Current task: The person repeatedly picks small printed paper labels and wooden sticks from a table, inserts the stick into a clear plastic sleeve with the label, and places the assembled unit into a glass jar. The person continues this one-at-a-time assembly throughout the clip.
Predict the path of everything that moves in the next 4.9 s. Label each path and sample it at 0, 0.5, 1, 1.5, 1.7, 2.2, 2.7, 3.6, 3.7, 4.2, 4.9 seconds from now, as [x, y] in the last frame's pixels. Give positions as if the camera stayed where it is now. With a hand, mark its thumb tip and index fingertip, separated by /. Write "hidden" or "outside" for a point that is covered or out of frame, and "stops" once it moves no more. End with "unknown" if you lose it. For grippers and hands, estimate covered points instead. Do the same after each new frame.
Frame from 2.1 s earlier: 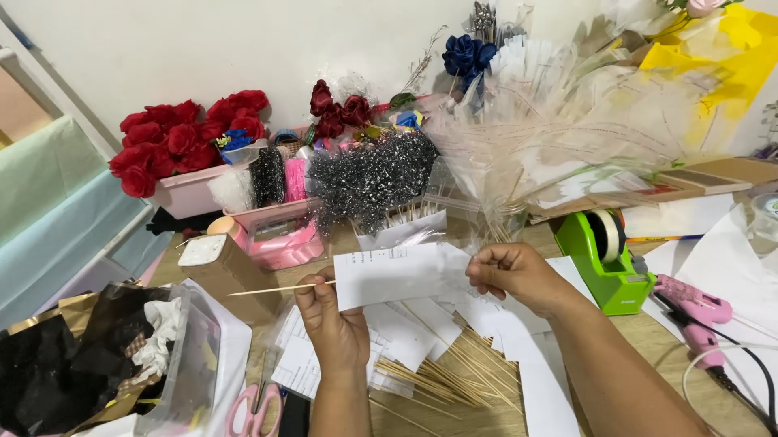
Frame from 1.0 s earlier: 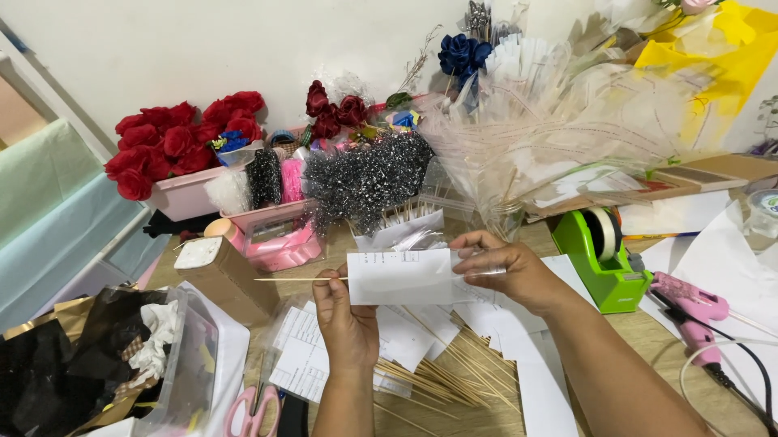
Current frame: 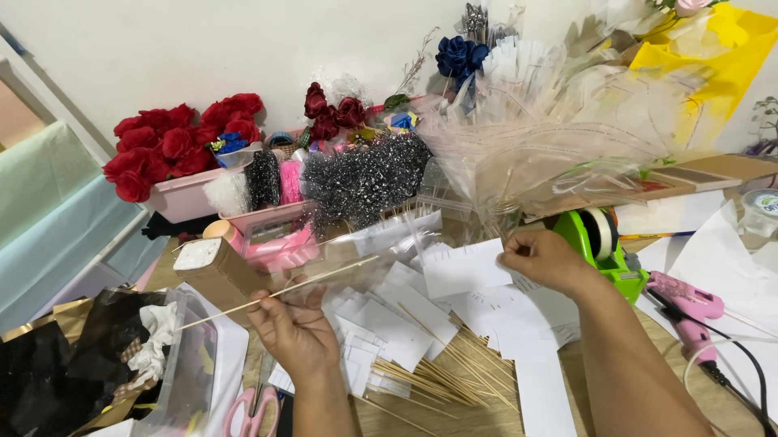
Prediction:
wooden stick with clear plastic sleeve: [310, 280] [446, 289] [575, 254] [601, 218] [586, 202] [549, 177] hidden hidden hidden hidden hidden
printed white paper slip: [466, 268] [468, 278] [471, 286] [471, 286] [471, 286] hidden hidden hidden hidden hidden hidden
wooden stick with clear plastic sleeve: hidden hidden hidden hidden hidden hidden [374, 283] [357, 280] [357, 280] [367, 279] [371, 280]
left hand: [268, 298]/[266, 293] [475, 338]/[473, 340] [433, 322]/[457, 317] [440, 343]/[460, 348] [448, 350]/[461, 352] [454, 325]/[461, 325] [343, 293]/[345, 292] [313, 287]/[312, 286] [312, 287]/[310, 284] [321, 284]/[320, 281] [325, 283]/[324, 281]
right hand: [503, 258]/[518, 265] [464, 321]/[466, 325] [521, 251]/[528, 250] [547, 212]/[548, 217] [535, 205]/[530, 205] [509, 224]/[516, 205] [475, 258]/[482, 260] [495, 236]/[477, 252] [510, 235]/[474, 252] [461, 270]/[458, 268] [461, 272]/[455, 265]

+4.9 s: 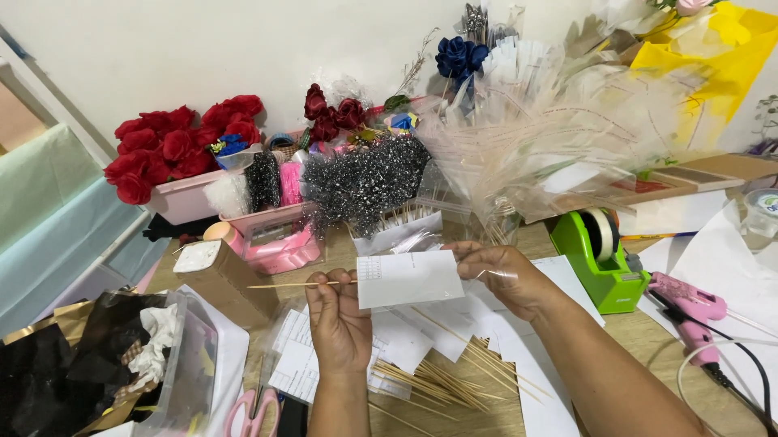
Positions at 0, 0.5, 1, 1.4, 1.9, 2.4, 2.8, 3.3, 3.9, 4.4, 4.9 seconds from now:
wooden stick with clear plastic sleeve: [371, 282] [371, 281] [336, 280] [357, 274] [386, 249] [653, 213] [596, 154] hidden hidden hidden hidden
printed white paper slip: [408, 278] [411, 279] [448, 260] hidden hidden hidden hidden hidden hidden hidden hidden
wooden stick with clear plastic sleeve: hidden hidden hidden hidden hidden hidden hidden hidden [342, 287] [352, 277] [363, 280]
printed white paper slip: hidden hidden hidden hidden hidden hidden hidden hidden [382, 278] [380, 272] [398, 274]
left hand: [325, 285]/[324, 283] [327, 285]/[328, 284] [279, 294]/[277, 290] [326, 335]/[328, 342] [449, 321]/[452, 328] [452, 323]/[457, 323] [474, 356]/[475, 352] [474, 333]/[479, 331] [318, 292]/[317, 292] [315, 287]/[311, 281] [330, 285]/[329, 281]
right hand: [462, 273]/[456, 267] [461, 270]/[455, 268] [490, 253]/[492, 256] [509, 271]/[515, 272] [454, 333]/[451, 330] [532, 224]/[537, 223] [521, 206]/[525, 202] [491, 225]/[500, 229] [456, 269]/[458, 273] [493, 237]/[463, 243] [462, 269]/[455, 258]

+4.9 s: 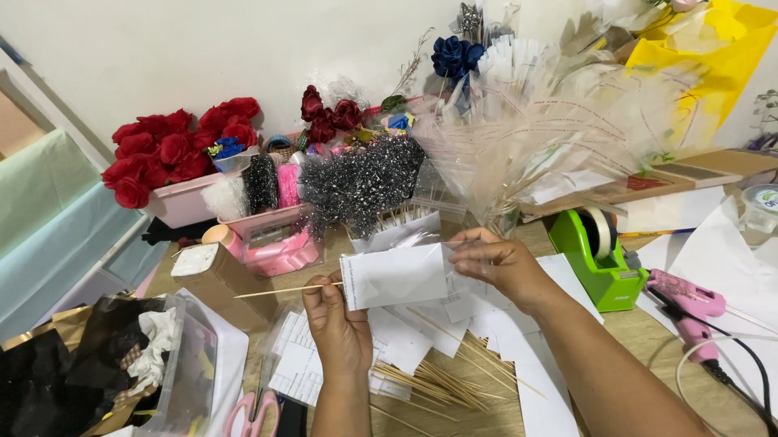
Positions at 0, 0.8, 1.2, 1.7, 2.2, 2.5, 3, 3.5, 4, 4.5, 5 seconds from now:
wooden stick with clear plastic sleeve: [360, 282] [326, 283] [342, 281] [393, 254] [582, 303] [612, 207] [553, 181] hidden hidden hidden hidden
printed white paper slip: [395, 276] [433, 261] hidden hidden hidden hidden hidden hidden hidden hidden hidden
wooden stick with clear plastic sleeve: hidden hidden hidden hidden hidden hidden hidden [350, 286] [365, 272] [402, 331] [401, 321]
printed white paper slip: hidden hidden hidden hidden hidden hidden hidden [395, 289] [394, 268] [424, 317] [425, 311]
left hand: [326, 288]/[326, 284] [292, 292]/[289, 286] [299, 314]/[304, 309] [458, 325]/[454, 325] [441, 320]/[439, 315] [439, 347]/[450, 348] [468, 339]/[468, 338] [342, 289]/[340, 284] [344, 273]/[338, 272] [343, 268]/[378, 259] [397, 286]/[404, 274]
right hand: [459, 269]/[451, 259] [478, 257]/[482, 257] [495, 270]/[510, 269] [457, 349]/[457, 329] [515, 229]/[522, 234] [528, 202]/[534, 203] [505, 219]/[513, 221] [458, 264]/[465, 262] [461, 282]/[450, 278] [458, 287]/[471, 278] [479, 292]/[470, 269]

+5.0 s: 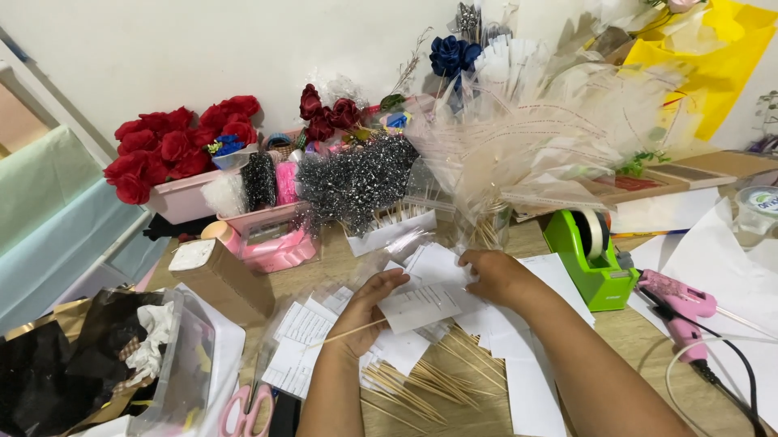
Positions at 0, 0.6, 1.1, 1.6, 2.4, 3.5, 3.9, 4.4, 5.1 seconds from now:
wooden stick with clear plastic sleeve: [395, 317] [392, 309] [392, 268] [381, 267] [382, 279] [371, 276] stops
printed white paper slip: [419, 307] [418, 299] [422, 269] [408, 273] [410, 277] [398, 270] stops
left hand: [391, 282]/[399, 271] [382, 282]/[394, 265] [368, 302]/[383, 272] [389, 271]/[391, 275] [397, 275]/[398, 274] [382, 268]/[385, 269] [381, 268]/[384, 269] [379, 267]/[380, 271] [373, 268]/[379, 269]
right hand: [473, 289]/[465, 267] [450, 295]/[433, 277] [445, 279]/[457, 288] [446, 287]/[442, 258] [448, 275]/[447, 271] [454, 257]/[456, 253] [455, 258]/[458, 253] [456, 263]/[455, 259] [456, 264]/[468, 253]

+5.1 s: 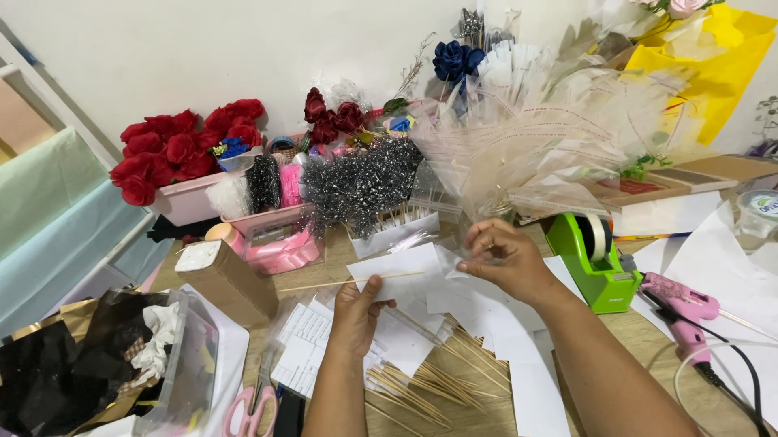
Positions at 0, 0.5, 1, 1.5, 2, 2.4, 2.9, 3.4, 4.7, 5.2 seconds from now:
wooden stick with clear plastic sleeve: [371, 278] [379, 284] [325, 278] [419, 319] [426, 316] [598, 291] [629, 250] [582, 222] hidden hidden
printed white paper slip: [396, 273] [408, 278] [448, 248] hidden hidden hidden hidden hidden hidden hidden
left hand: [377, 270]/[383, 271] [392, 276]/[395, 274] [323, 280]/[325, 276] [422, 300]/[427, 301] [436, 296]/[428, 300] [438, 315]/[449, 304] [443, 341]/[465, 339] [457, 336]/[465, 340] [448, 338]/[454, 321] [449, 336]/[462, 300]
right hand: [459, 266]/[472, 256] [455, 275]/[451, 268] [489, 249]/[495, 257] [464, 318]/[462, 311] [430, 321]/[438, 317] [538, 274]/[532, 275] [608, 242]/[606, 247] [552, 209]/[552, 209] [477, 307]/[457, 270] [479, 318]/[457, 262]

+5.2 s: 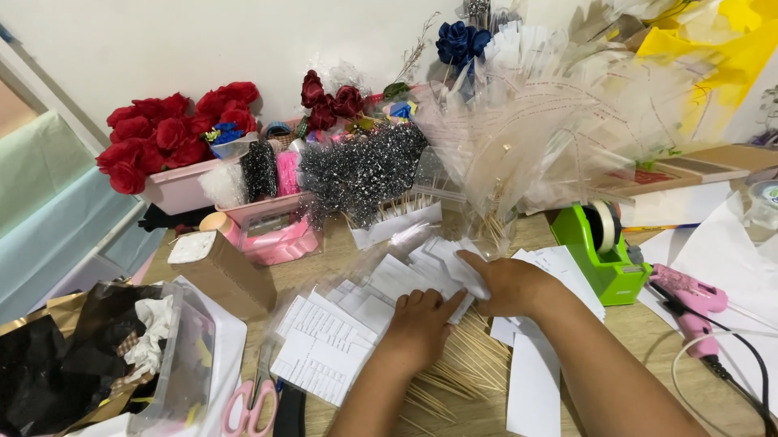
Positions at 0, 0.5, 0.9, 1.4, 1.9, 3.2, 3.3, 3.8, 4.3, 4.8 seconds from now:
blank white paper slip: [532, 392] [532, 392] [532, 392] [532, 392] [532, 392] [532, 392] [532, 392] outside [444, 342] [414, 288]
left hand: [449, 328]/[463, 291] [469, 327]/[483, 305] [473, 331]/[477, 304] [484, 329]/[491, 312] [478, 324]/[469, 313] [458, 307]/[450, 313] [457, 302]/[448, 309] [421, 387]/[449, 376] [423, 307]/[445, 300] [393, 261]/[413, 254]
right hand: [481, 311]/[458, 253] [487, 311]/[460, 254] [492, 292]/[466, 255] [494, 295]/[466, 258] [495, 309]/[469, 264] [492, 266]/[482, 232] [507, 282]/[492, 243] outside [519, 348]/[515, 295] [484, 303]/[473, 269]

